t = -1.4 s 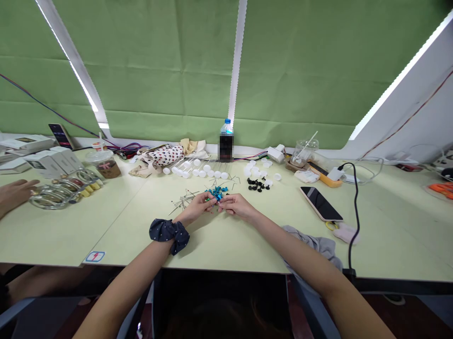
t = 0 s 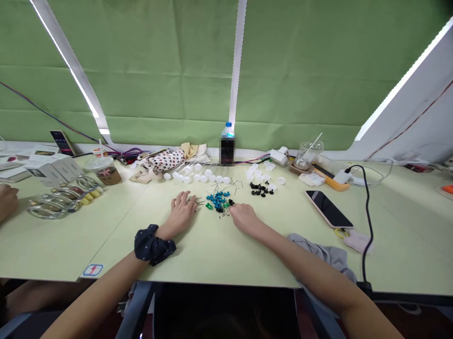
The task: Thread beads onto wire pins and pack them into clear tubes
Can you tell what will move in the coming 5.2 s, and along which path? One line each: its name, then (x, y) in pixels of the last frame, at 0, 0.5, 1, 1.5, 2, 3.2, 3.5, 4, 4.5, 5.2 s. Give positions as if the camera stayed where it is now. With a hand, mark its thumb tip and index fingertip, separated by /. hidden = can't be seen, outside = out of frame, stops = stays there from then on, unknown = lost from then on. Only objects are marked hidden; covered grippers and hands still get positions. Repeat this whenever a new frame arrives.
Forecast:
left hand: (195, 206)/(197, 198) (195, 207)/(197, 194) (194, 204)/(199, 189) (222, 211)/(223, 189) (221, 209)/(227, 195) (222, 210)/(232, 202) (221, 206)/(230, 200) (220, 207)/(228, 195) (221, 207)/(228, 199) (221, 206)/(227, 193)
right hand: (239, 215)/(234, 218) (241, 196)/(241, 201) (234, 198)/(231, 191) (233, 204)/(225, 194) (238, 198)/(228, 192) (219, 192)/(212, 189) (225, 192)/(217, 189) (229, 200)/(225, 196) (225, 211)/(222, 207) (223, 202)/(222, 203)

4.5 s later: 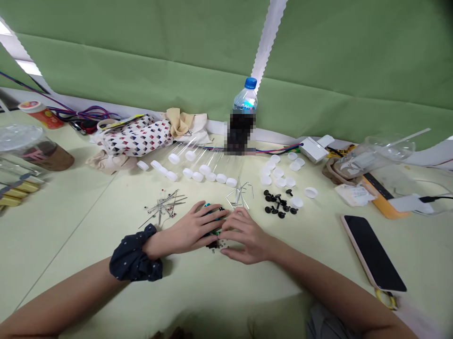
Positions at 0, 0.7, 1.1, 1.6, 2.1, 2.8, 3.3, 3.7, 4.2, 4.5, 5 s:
pile of blue and green beads: (214, 231) (212, 221) (214, 215) (212, 217) (204, 216) stops
left hand: (217, 239)/(231, 224) (218, 236)/(230, 215) (217, 230)/(228, 211) (214, 228)/(225, 210) (176, 179)/(178, 165) (177, 160)/(171, 150) (173, 163)/(167, 151) (168, 194)/(166, 188) (168, 202)/(164, 201) stops
right hand: (225, 251)/(220, 242) (222, 228)/(220, 228) (224, 223)/(219, 220) (227, 222)/(220, 219) (234, 218)/(229, 215) stops

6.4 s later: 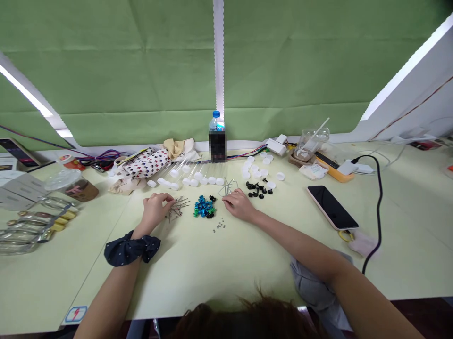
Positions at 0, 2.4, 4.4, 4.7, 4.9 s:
black power cable: (379, 215) (379, 215) (379, 215) (376, 222) (374, 230)

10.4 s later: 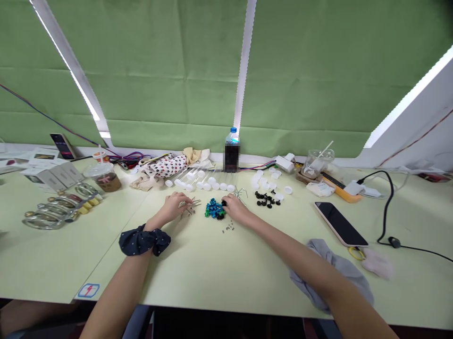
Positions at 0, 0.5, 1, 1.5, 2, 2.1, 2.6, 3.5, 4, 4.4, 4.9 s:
black bead: (224, 202) (224, 203) (229, 203) (233, 203) (233, 206) (233, 206) (233, 206) (222, 217) (219, 222) (218, 217) (218, 215)
straight wire pin: hidden hidden (188, 207) (181, 196) (181, 193) (182, 195) (183, 195) (211, 204) (214, 210) stops
left hand: (191, 205)/(193, 205) (179, 207)/(179, 206) (189, 213)/(189, 212) (183, 197)/(183, 196) (183, 193)/(180, 191) (184, 195)/(182, 194) (185, 194)/(183, 194) (211, 203)/(210, 206) (216, 207)/(214, 209) (214, 205)/(219, 206) (218, 210)/(223, 212)
right hand: (224, 207)/(222, 203) (225, 207)/(222, 204) (227, 207)/(229, 201) (230, 207)/(234, 202) (230, 210)/(233, 205) (230, 210)/(233, 205) (230, 212)/(232, 206) (221, 223)/(217, 216) (218, 227)/(214, 221) (221, 221)/(217, 213) (222, 219)/(221, 213)

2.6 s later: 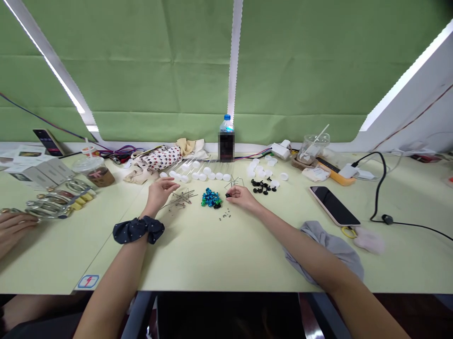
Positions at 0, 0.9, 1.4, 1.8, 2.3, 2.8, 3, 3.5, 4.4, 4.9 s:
black bead: (229, 195) (217, 205) (214, 211) (214, 205) (213, 203) (215, 202) (216, 204) (208, 192) (209, 198) (207, 198)
straight wire pin: (178, 186) (206, 193) (209, 199) (210, 198) (213, 199) (215, 198) (216, 201) (206, 186) (206, 189) (204, 188)
bent wire pin: hidden hidden hidden hidden hidden hidden hidden (233, 186) (236, 186) (237, 204)
left hand: (179, 185)/(178, 186) (205, 192)/(205, 195) (211, 195)/(209, 198) (209, 194)/(214, 195) (212, 198)/(218, 200) (215, 200)/(220, 201) (216, 201)/(220, 202) (210, 188)/(213, 188) (209, 193)/(213, 192) (208, 193)/(212, 192)
right hand: (226, 200)/(228, 195) (217, 211)/(212, 204) (214, 215)/(210, 210) (216, 209)/(212, 202) (217, 206)/(216, 201) (217, 208)/(219, 199) (217, 208)/(220, 200) (236, 192)/(235, 191) (241, 192)/(236, 191) (239, 205)/(238, 204)

